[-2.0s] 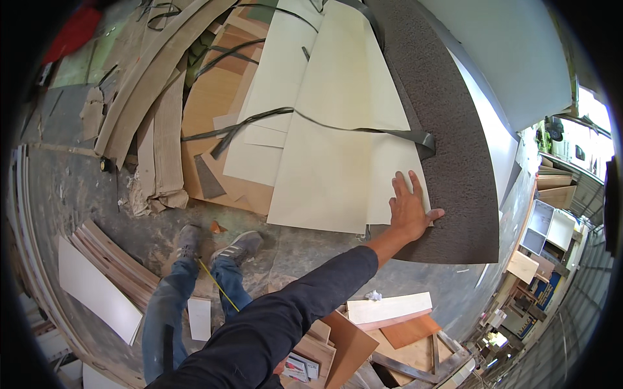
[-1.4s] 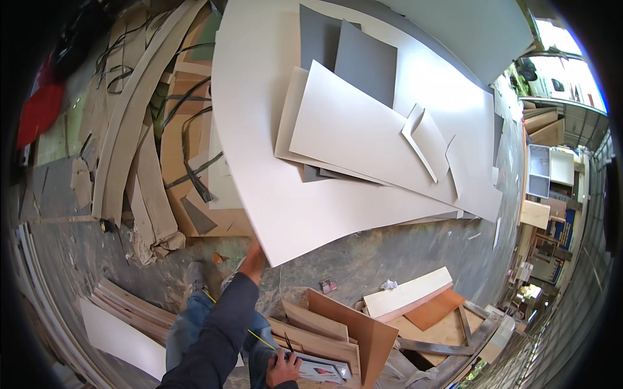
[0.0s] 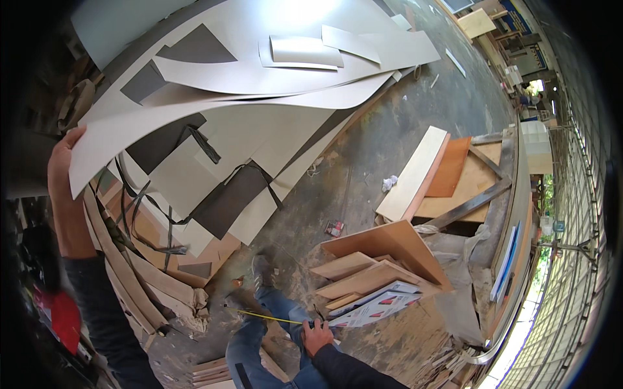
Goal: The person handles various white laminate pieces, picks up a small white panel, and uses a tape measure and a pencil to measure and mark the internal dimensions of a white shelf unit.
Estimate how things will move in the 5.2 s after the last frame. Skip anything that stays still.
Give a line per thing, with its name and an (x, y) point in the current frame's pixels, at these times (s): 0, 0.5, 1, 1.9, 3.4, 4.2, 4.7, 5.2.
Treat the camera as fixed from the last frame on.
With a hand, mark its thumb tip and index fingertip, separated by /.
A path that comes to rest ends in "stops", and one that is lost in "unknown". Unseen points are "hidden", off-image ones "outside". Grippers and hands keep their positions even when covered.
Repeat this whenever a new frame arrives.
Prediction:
large white laminate sheet with dark backing: (204, 100) (249, 148) (461, 363) stops
black and yellow tape measure: (311, 326) (303, 326) (286, 325) (325, 354) (349, 373) (394, 379) outside (427, 387)
left hand: (84, 133)/(95, 130) (150, 212)/(148, 205) (209, 317)/(211, 316) (243, 353)/(241, 349) (342, 321)/(335, 321) (416, 355)/(410, 352) (434, 383)/(429, 384) (438, 376)/(435, 376)
right hand: (303, 333)/(305, 322) (295, 334)/(298, 323) (282, 329)/(287, 323) (315, 357)/(321, 350) (352, 369)/(348, 367) (398, 378)/(393, 374) outside (431, 386)/(426, 384)

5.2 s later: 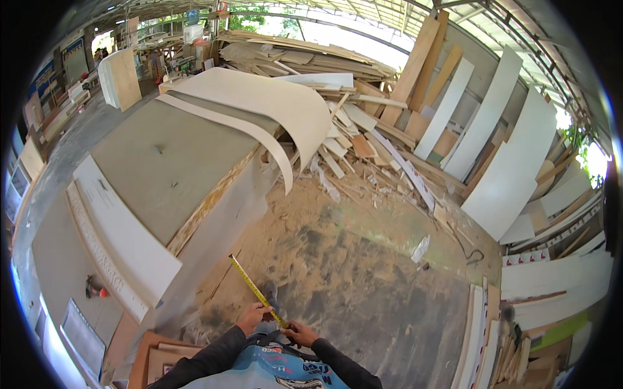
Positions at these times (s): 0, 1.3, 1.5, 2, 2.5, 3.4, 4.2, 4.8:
black and yellow tape measure: (289, 330) (322, 154) (322, 147) (319, 132) (324, 113) stops
left hand: (271, 307)/(273, 309) (295, 149)/(293, 152) (290, 144)/(284, 150) (287, 146)/(286, 149) (285, 148)/(284, 149) (281, 152)/(273, 156) (283, 152)/(272, 159) (270, 166)/(260, 175)
right hand: (282, 330)/(285, 328) (318, 153)/(316, 154) (318, 143)/(317, 145) (316, 129)/(316, 129) (319, 109)/(321, 111) (320, 114)/(319, 116) stops

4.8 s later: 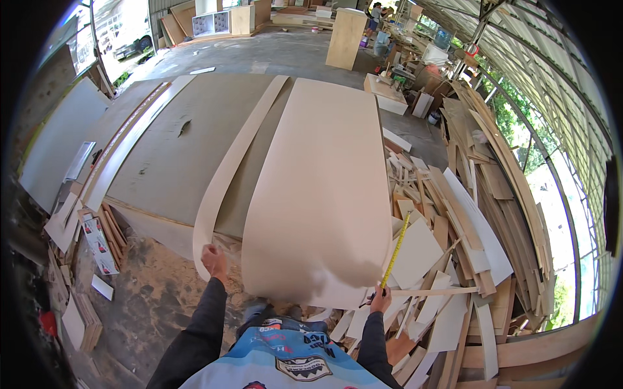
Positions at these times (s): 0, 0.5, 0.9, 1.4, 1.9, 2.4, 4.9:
black and yellow tape measure: (380, 294) (369, 295) (329, 290) (246, 285) (206, 231) (197, 176) (46, 150)
wide cream laminate sheet: (326, 190) (277, 131) stops
long narrow cream laminate strip: (224, 175) (232, 163) (225, 193) (172, 243) (163, 275) (131, 271) (56, 196)
left hand: (223, 252)/(211, 245) (221, 246)/(202, 235) (224, 258)/(201, 243) (172, 315)/(150, 296) (118, 363)/(100, 339) (74, 336)/(61, 316) (43, 270)/(39, 265)
right hand: (377, 286)/(379, 283) (365, 291)/(367, 289) (323, 287)/(325, 282) (240, 275)/(241, 270) (210, 209)/(200, 213) (193, 161)/(195, 160) (44, 151)/(45, 147)

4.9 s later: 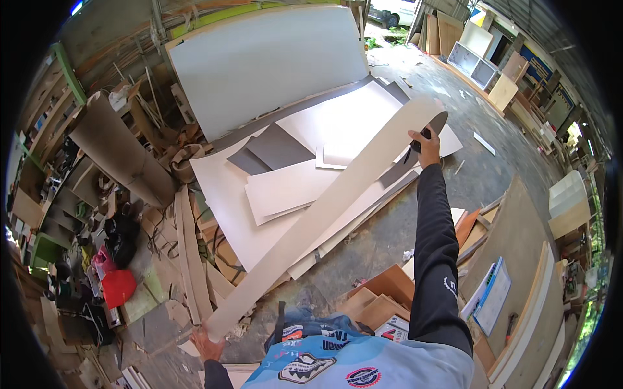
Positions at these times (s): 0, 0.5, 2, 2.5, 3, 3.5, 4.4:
black and yellow tape measure: (421, 139) (348, 259) hidden (350, 362) (378, 279) (373, 214) (423, 183)
long narrow cream laminate strip: (326, 209) (326, 204) (348, 171) (347, 175) (320, 183) stops
left hand: (221, 340)/(204, 320) (241, 290)/(229, 267) (253, 232)/(239, 216) (276, 231)/(268, 218) (340, 267)/(338, 263) (378, 199)/(384, 205) (429, 187)/(419, 183)
right hand: (412, 131)/(414, 123) (337, 265)/(343, 257) (344, 353)/(353, 353) (341, 355)/(347, 360) (372, 273)/(374, 281) (371, 207)/(367, 203) (429, 220)/(424, 225)

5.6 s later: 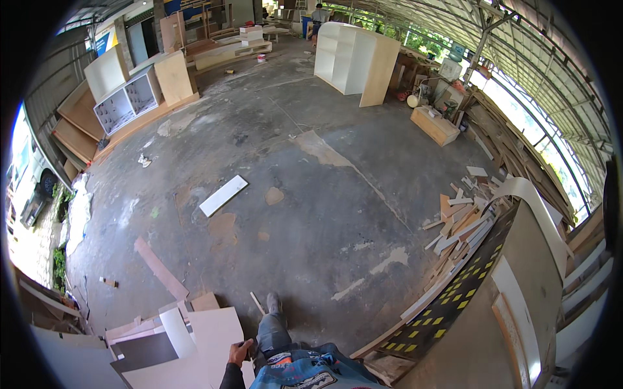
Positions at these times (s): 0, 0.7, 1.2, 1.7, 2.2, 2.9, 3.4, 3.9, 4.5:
black and yellow tape measure: (245, 349) (246, 207) (267, 177) (322, 154) (365, 139) (431, 181) (446, 179) (442, 179) (436, 143)
dark blue pencil: hidden hidden hidden hidden (356, 202) (436, 217) (443, 239) (456, 221) (454, 181)
small white rectangular panel: hidden (462, 205) (462, 205) (462, 205) (462, 205) (462, 205) (462, 205) (462, 205) (432, 162)
left hand: (252, 341)/(253, 347) (255, 201)/(252, 206) (276, 172)/(274, 178) (306, 150)/(302, 153) (372, 140)/(369, 141) (433, 184)/(430, 185) (448, 184)/(447, 183) (445, 183)/(443, 184) (439, 139)/(439, 145)
right hand: (347, 315)/(348, 316) (331, 266)/(330, 273) (335, 220)/(336, 226) (325, 195)/(323, 198) (348, 199)/(345, 199) (434, 214)/(430, 216) (441, 237)/(439, 235) (453, 215)/(452, 215) (446, 177)/(445, 179)

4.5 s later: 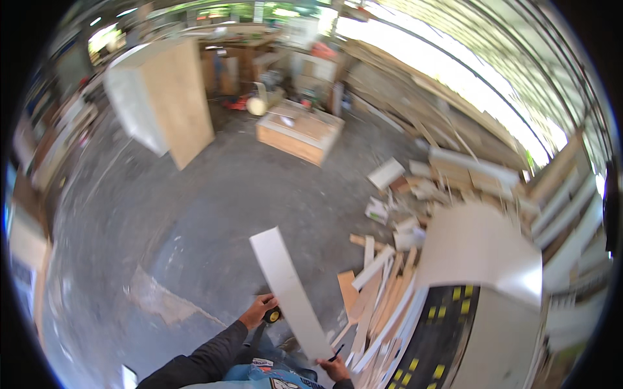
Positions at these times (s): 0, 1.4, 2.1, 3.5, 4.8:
black and yellow tape measure: (273, 314) (103, 201) (85, 162) (109, 106) (131, 107)
dark blue pencil: (337, 353) (125, 137) (150, 54) (114, 100) (138, 112)
small white rectangular panel: (291, 294) (121, 149) (158, 57) (131, 58) hidden
left hand: (278, 301)/(284, 300) (99, 196)/(103, 195) (84, 158)/(87, 158) (109, 103)/(113, 105) (118, 93)/(120, 92)
right hand: (318, 359)/(320, 350) (120, 147)/(126, 131) (146, 63)/(154, 51) (105, 110)/(111, 102) (139, 112)/(139, 107)

